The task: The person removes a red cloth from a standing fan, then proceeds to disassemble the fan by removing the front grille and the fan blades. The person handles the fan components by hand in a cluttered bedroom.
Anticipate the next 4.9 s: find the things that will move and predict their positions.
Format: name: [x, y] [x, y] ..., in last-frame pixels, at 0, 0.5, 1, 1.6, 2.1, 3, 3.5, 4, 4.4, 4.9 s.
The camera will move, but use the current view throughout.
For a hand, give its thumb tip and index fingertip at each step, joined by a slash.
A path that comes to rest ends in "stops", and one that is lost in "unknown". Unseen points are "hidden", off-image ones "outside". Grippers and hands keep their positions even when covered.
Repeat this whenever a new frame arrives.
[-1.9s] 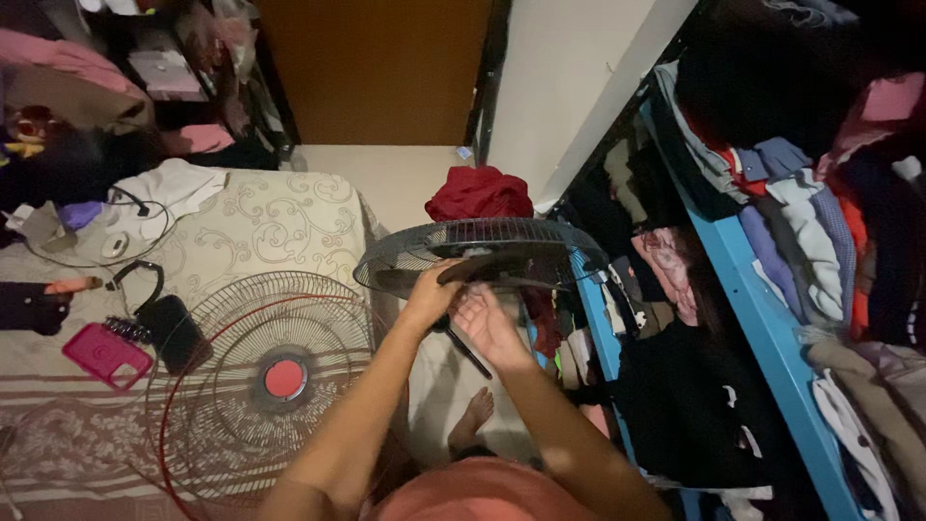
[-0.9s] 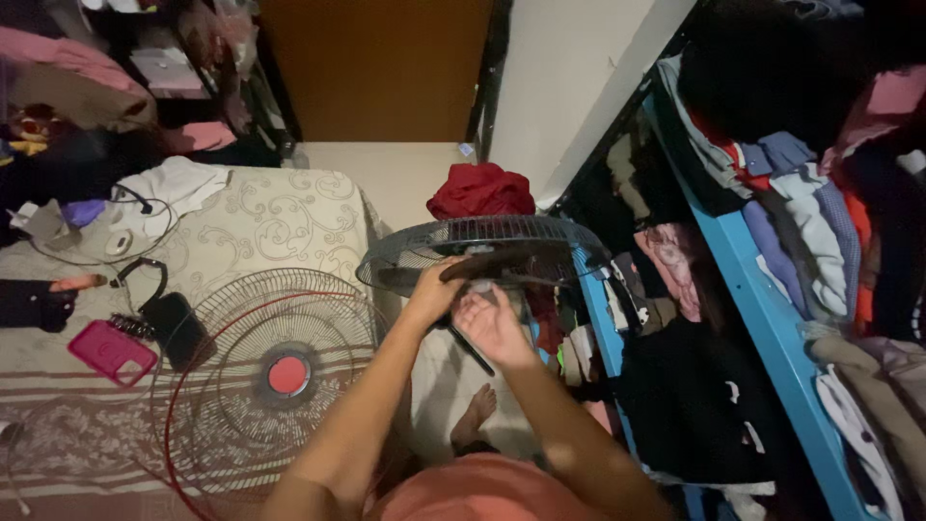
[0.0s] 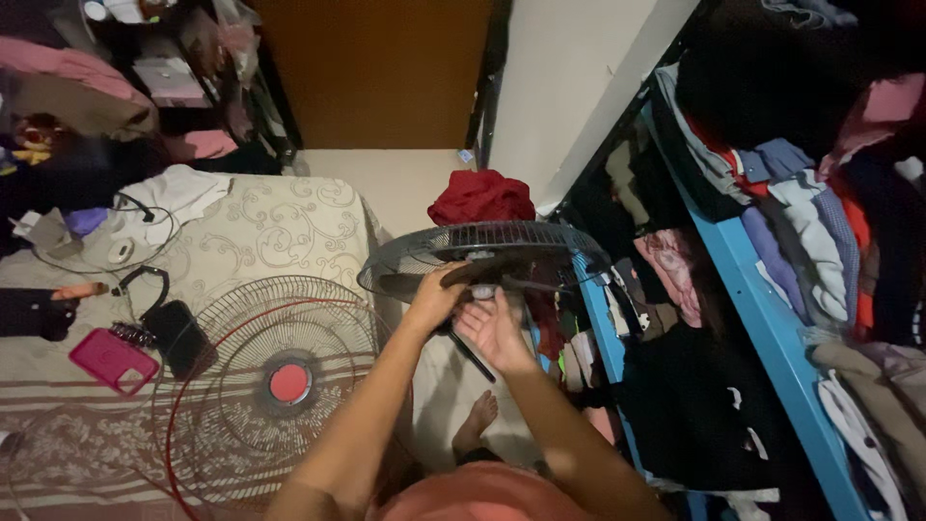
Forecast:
translucent white fan blade cap: [483, 292] [482, 294] [481, 292] [483, 293] [484, 291] [484, 293] [484, 302] [517, 312] [511, 294] [438, 381]
dark plastic fan blades: [483, 271] [486, 274] [483, 272] [483, 272] [484, 271] [485, 272] [484, 272] [481, 278] [485, 278] [473, 287]
right hand: [497, 292]/[472, 298] [494, 294]/[478, 297] [493, 293]/[483, 296] [491, 295]/[474, 297] [497, 292]/[474, 299] [495, 294]/[476, 298] [493, 300]/[484, 293] [518, 288]/[521, 276] [496, 293]/[518, 272] [447, 351]/[430, 355]

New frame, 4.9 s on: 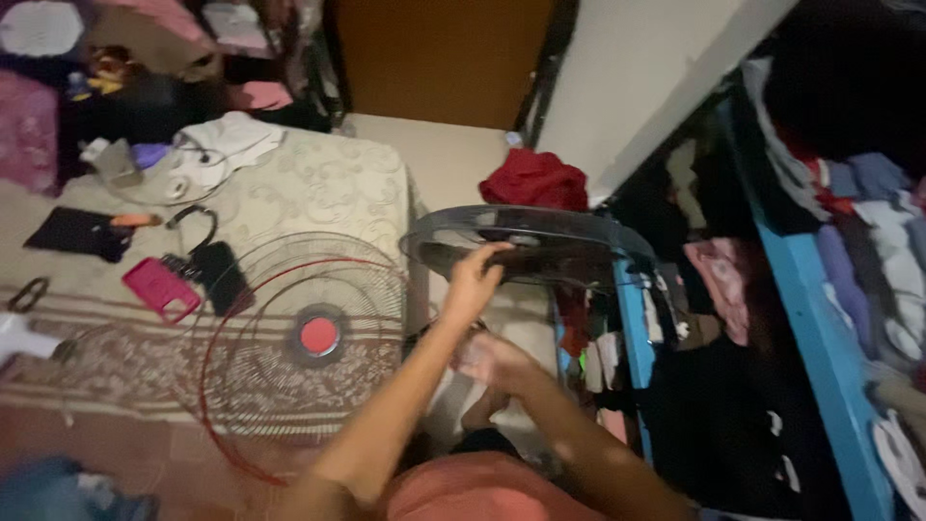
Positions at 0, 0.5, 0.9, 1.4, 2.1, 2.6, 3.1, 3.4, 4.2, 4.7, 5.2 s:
translucent white fan blade cap: [469, 355] [354, 331] [308, 311] stops
left hand: [501, 269]/[508, 247] [485, 269]/[495, 251] [493, 275]/[498, 249] [505, 275]/[506, 256] [450, 268]/[460, 252] [566, 243]/[573, 208] stops
right hand: [477, 328]/[460, 330] [358, 324]/[359, 325] [398, 318]/[387, 311] [542, 283]/[557, 270] [526, 280]/[535, 255] [531, 283]/[537, 262] [533, 285]/[542, 267] [531, 283]/[539, 259] [526, 291]/[556, 268] [509, 267]/[531, 257] [542, 255]/[519, 254]

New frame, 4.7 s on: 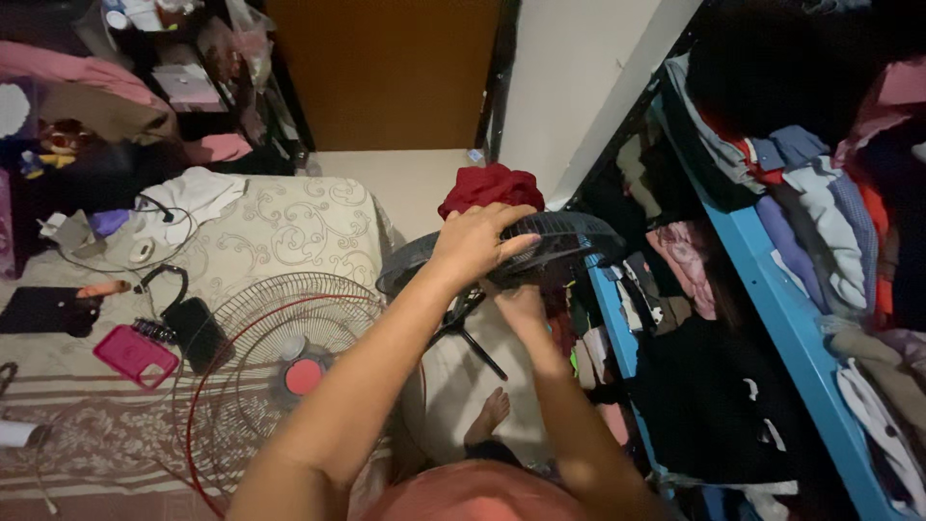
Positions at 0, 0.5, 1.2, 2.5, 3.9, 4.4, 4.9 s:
dark plastic fan blades: [502, 269] [501, 273] [496, 284] [496, 285] [497, 283] [495, 289] [503, 287]
left hand: [536, 243]/[530, 211] [535, 247]/[532, 213] [547, 254]/[534, 220] [545, 255]/[530, 220] [546, 256]/[528, 223] stops
right hand: [484, 278]/[505, 265] [514, 262]/[493, 265] [509, 264]/[475, 260] [508, 254]/[471, 244] [503, 262]/[492, 251] [510, 265]/[486, 264] [480, 287]/[495, 271]

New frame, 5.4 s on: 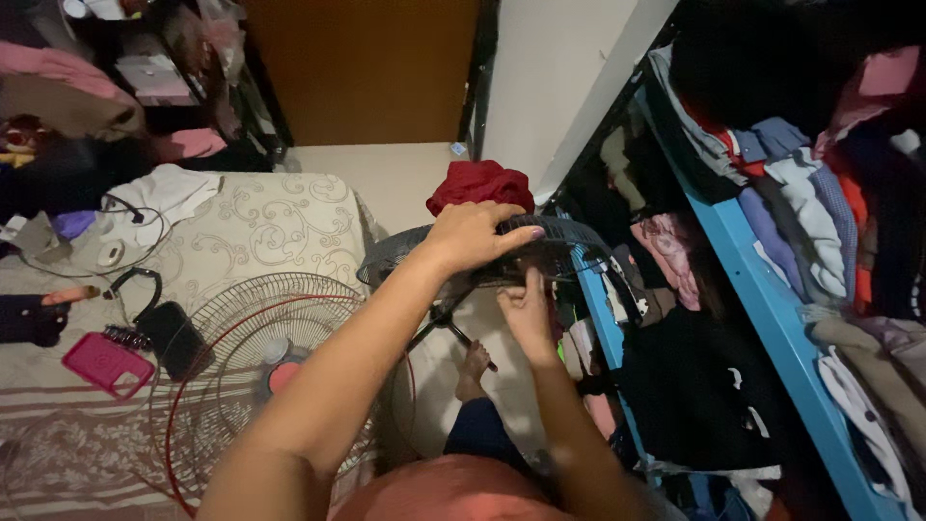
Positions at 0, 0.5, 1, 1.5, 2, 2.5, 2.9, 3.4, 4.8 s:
right hand: [500, 297]/[525, 266] [458, 342]/[452, 320] [520, 282]/[531, 260] [512, 287]/[523, 265] [500, 309]/[512, 296] [501, 299]/[506, 291] [494, 295]/[506, 285] [500, 291]/[522, 263] [498, 345]/[502, 332]

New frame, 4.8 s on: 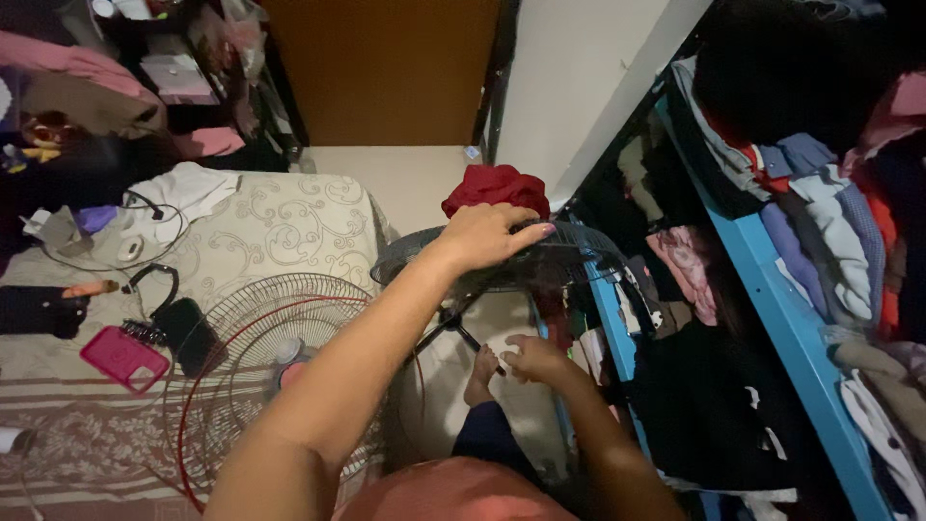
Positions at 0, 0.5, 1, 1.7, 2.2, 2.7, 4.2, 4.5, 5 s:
dark plastic fan blades: [502, 272] [502, 274] [498, 277] [489, 285] [493, 289] [485, 272] [497, 284] [500, 292] [499, 285]
left hand: [547, 233]/[536, 219] [546, 231]/[533, 217] [550, 240]/[536, 216] [550, 262]/[535, 219] [549, 267]/[535, 228] [448, 225]/[445, 214] [507, 233]/[517, 179] stops
right hand: [506, 354]/[510, 340] [518, 302]/[531, 279] [503, 292]/[509, 256] [493, 298]/[479, 248] [476, 296]/[469, 248] [501, 291]/[506, 276] [496, 292]/[484, 276] [501, 297]/[486, 275] [508, 294]/[491, 274]

